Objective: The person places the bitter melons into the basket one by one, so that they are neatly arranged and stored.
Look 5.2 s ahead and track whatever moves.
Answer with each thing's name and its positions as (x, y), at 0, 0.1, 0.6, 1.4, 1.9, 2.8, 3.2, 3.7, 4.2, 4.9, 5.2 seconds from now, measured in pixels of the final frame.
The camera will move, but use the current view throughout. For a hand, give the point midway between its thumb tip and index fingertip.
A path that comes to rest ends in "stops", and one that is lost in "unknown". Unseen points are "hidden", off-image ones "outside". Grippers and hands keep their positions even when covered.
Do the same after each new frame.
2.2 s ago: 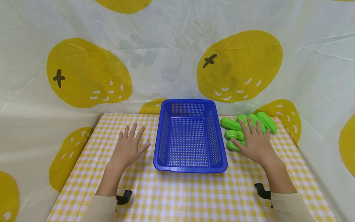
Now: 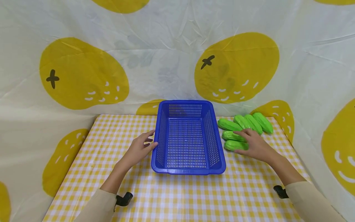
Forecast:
green bitter melon: (237, 146) (237, 146) (237, 146) (237, 148) (238, 149) (237, 149) (236, 148) (237, 144) (238, 134) (229, 125) (223, 124)
right hand: (238, 143) (238, 145) (239, 148) (239, 150) (239, 150) (239, 150) (238, 149) (240, 145) (241, 136) (232, 125) (225, 125)

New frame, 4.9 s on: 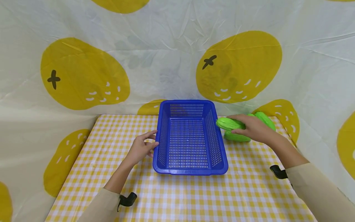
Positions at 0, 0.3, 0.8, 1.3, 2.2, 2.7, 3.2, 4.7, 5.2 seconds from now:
green bitter melon: (231, 125) (225, 123) (211, 125) (199, 129) (184, 141) (182, 147) (181, 156) (180, 163) (180, 163)
right hand: (234, 125) (227, 125) (213, 126) (201, 130) (186, 141) (183, 148) (181, 156) (180, 163) (179, 160)

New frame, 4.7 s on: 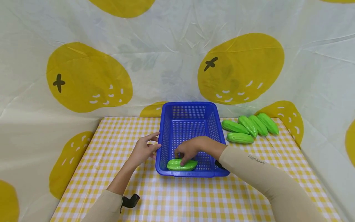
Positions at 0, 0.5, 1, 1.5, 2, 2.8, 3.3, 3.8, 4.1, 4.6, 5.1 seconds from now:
right hand: (182, 165) (181, 161) (185, 147) (199, 130) (223, 120) (240, 130) (242, 136) (242, 139) (242, 140) stops

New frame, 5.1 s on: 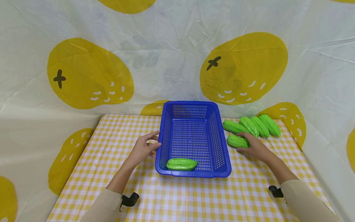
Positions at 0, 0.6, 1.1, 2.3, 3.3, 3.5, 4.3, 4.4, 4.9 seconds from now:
green bitter melon: (240, 142) (240, 142) (241, 141) (234, 122) (206, 119) (200, 120) (185, 134) (184, 136) (183, 145)
right hand: (241, 142) (240, 142) (242, 140) (237, 121) (208, 120) (202, 121) (187, 136) (186, 138) (183, 147)

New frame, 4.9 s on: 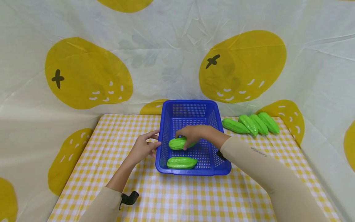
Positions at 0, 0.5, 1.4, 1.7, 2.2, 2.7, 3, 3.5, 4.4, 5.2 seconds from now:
green bitter melon: (183, 144) (182, 148) (182, 152) stops
right hand: (183, 146) (182, 150) (182, 153) (182, 153) (182, 151) (182, 153) (181, 152) (183, 141) (221, 108) (235, 116)

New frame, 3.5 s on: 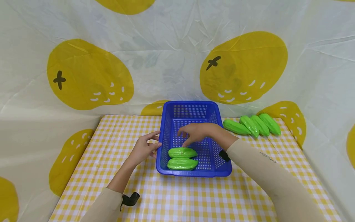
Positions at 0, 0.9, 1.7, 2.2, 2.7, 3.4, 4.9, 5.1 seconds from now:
right hand: (184, 142) (222, 109) (236, 117) (234, 124) (234, 125) (233, 126) (239, 121) (239, 119)

